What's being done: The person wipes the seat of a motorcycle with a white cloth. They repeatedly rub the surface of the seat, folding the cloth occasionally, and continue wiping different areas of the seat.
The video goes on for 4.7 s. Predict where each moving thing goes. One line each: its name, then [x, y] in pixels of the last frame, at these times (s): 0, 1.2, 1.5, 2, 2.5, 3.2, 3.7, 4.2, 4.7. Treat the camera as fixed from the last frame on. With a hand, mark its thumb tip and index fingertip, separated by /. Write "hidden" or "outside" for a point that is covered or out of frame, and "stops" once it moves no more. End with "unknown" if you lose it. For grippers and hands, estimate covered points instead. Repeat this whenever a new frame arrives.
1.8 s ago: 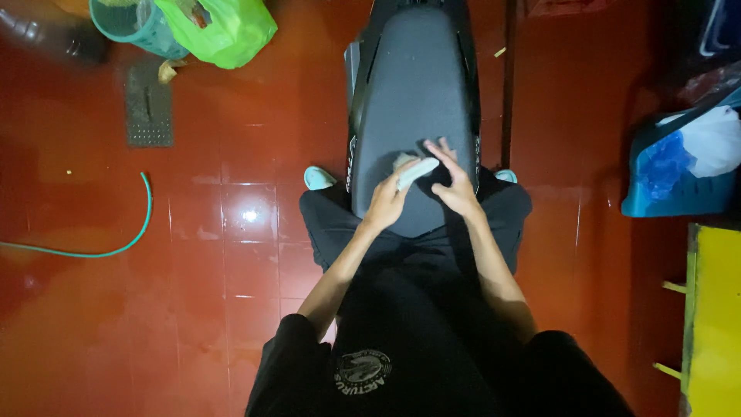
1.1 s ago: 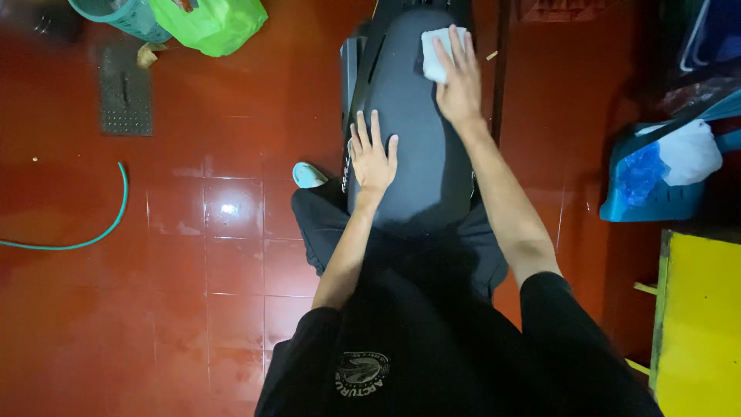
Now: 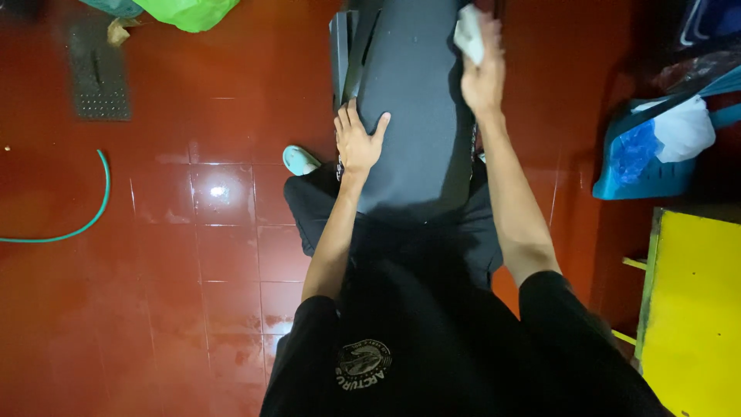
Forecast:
white cloth: [470, 35] [476, 47] [480, 112] [524, 63] [406, 97] [375, 86] [398, 65] [386, 158] [441, 112]
left hand: [390, 116]/[355, 100] [387, 114]/[351, 100] [389, 117]/[354, 103] [393, 115]/[357, 101] [383, 124]/[351, 99] [376, 95]/[342, 74] [395, 99]/[419, 59] [383, 171]/[391, 147] [422, 102]/[412, 67]
right hand: [467, 50]/[480, 19] [472, 62]/[474, 32] [480, 127]/[476, 99] [515, 73]/[540, 51] [398, 120]/[385, 85] [437, 112]/[455, 89] [442, 124]/[458, 97] [438, 133]/[452, 104] [437, 121]/[444, 106]

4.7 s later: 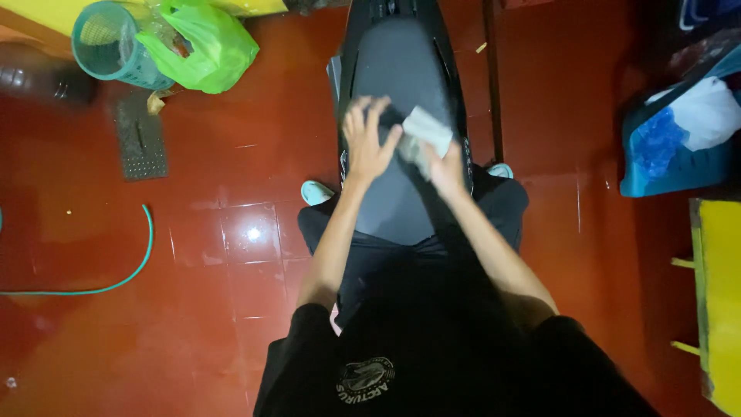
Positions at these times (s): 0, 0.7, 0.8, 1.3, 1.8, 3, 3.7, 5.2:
white cloth: [424, 136] [418, 74] [421, 91] [435, 159] [400, 145] [392, 172] hidden [346, 87]
left hand: [403, 128]/[390, 99] [380, 114]/[358, 89] [379, 115]/[358, 90] [380, 117]/[366, 94] [395, 147]/[394, 136] [393, 184]/[406, 158] [402, 138]/[389, 111] [351, 108]/[345, 87]
right hand: [421, 144]/[427, 130] [422, 88]/[408, 55] [421, 104]/[410, 72] [431, 179]/[424, 147] [408, 140]/[419, 111] [418, 178]/[425, 137] [428, 74]/[425, 51] [422, 115]/[433, 87]

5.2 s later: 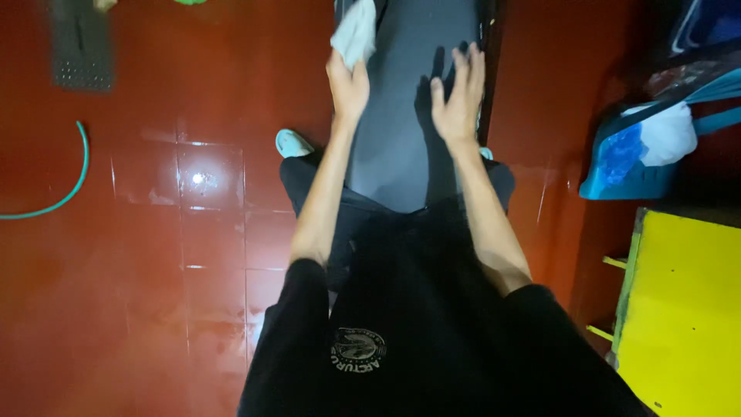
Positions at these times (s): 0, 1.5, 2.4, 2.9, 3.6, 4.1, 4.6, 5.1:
white cloth: [355, 32] [338, 102] [331, 87] [432, 101] [437, 9] [397, 147] [516, 32] [447, 65]
left hand: [358, 60]/[354, 33] [324, 119]/[353, 97] [328, 97]/[342, 72] [428, 99]/[432, 70] [374, 67]/[356, 52] [371, 70]/[362, 46] [382, 75]/[380, 62] [382, 81]/[377, 60]
right hand: [435, 80]/[454, 51] [432, 89]/[447, 60] [432, 89]/[447, 59] [459, 98]/[456, 68] [424, 28]/outside [400, 169]/[382, 142] [507, 46]/[531, 15] [441, 90]/[441, 46]

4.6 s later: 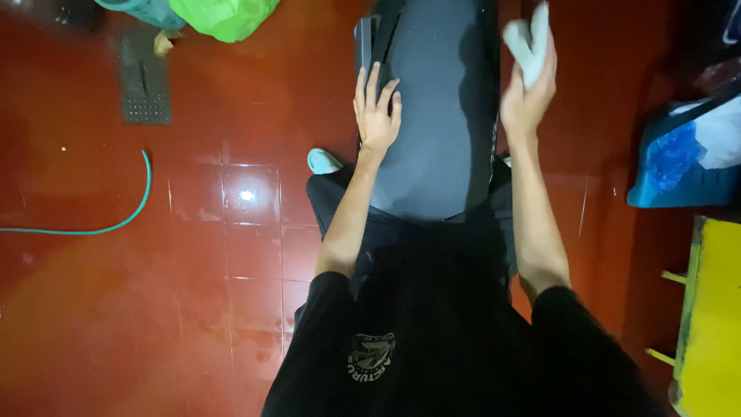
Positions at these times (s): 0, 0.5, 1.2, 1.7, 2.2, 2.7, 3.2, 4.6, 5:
white cloth: [528, 45] [462, 80] [443, 176] [446, 150] [464, 161] [452, 124] [421, 129] [410, 187] [406, 84]
left hand: [398, 92]/[397, 80] [399, 98]/[394, 79] [422, 167]/[421, 136] [433, 147]/[423, 117] [459, 140]/[470, 136] [414, 133]/[433, 118] [420, 113]/[397, 87] [406, 201]/[425, 180] [420, 106]/[415, 68]
right hand: [520, 60]/[542, 28] [457, 103]/[455, 62] [440, 182]/[447, 162] [453, 144]/[459, 123] [482, 139]/[465, 115] [427, 138]/[471, 98] [429, 127]/[442, 109] [462, 137]/[482, 111] [461, 134]/[479, 110]

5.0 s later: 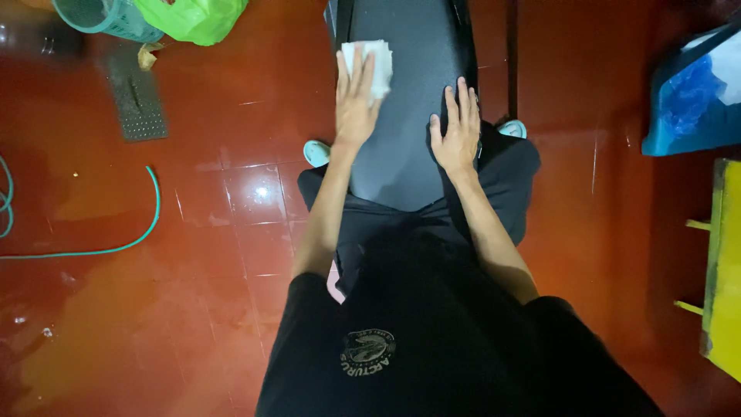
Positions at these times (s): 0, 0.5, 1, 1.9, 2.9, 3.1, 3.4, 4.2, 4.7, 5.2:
white cloth: [368, 71] [377, 150] [380, 177] [417, 97] [411, 47] [421, 108] [442, 135] [408, 72] [418, 94] [434, 78]
left hand: [388, 90]/[373, 53] [380, 167]/[386, 141] [390, 181]/[377, 163] [364, 62]/[337, 42] stops
right hand: [434, 113]/[447, 86] [434, 122]/[434, 100] [395, 188]/[382, 158] [415, 110]/[402, 75] [415, 72]/[398, 24] [427, 130]/[405, 93] [441, 143]/[443, 121] [414, 93]/[395, 57] [429, 111]/[421, 81] [447, 97]/[440, 63]

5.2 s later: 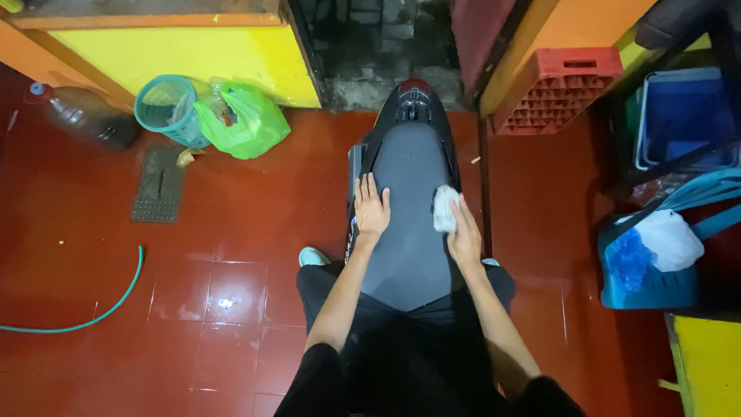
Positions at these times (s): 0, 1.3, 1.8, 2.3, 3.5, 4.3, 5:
white cloth: [446, 208] [397, 125] [397, 210] [365, 199] [379, 168] [336, 159] [380, 139]
left hand: [387, 190]/[370, 174] [396, 146]/[400, 110] [393, 227]/[405, 197] [366, 208]/[360, 193] [380, 179]/[378, 155] [337, 160]/[331, 154] [381, 149]/[377, 128]
right hand: [455, 224]/[452, 198] [415, 209]/[425, 187] [419, 215]/[425, 188] [416, 211]/[426, 190] stops

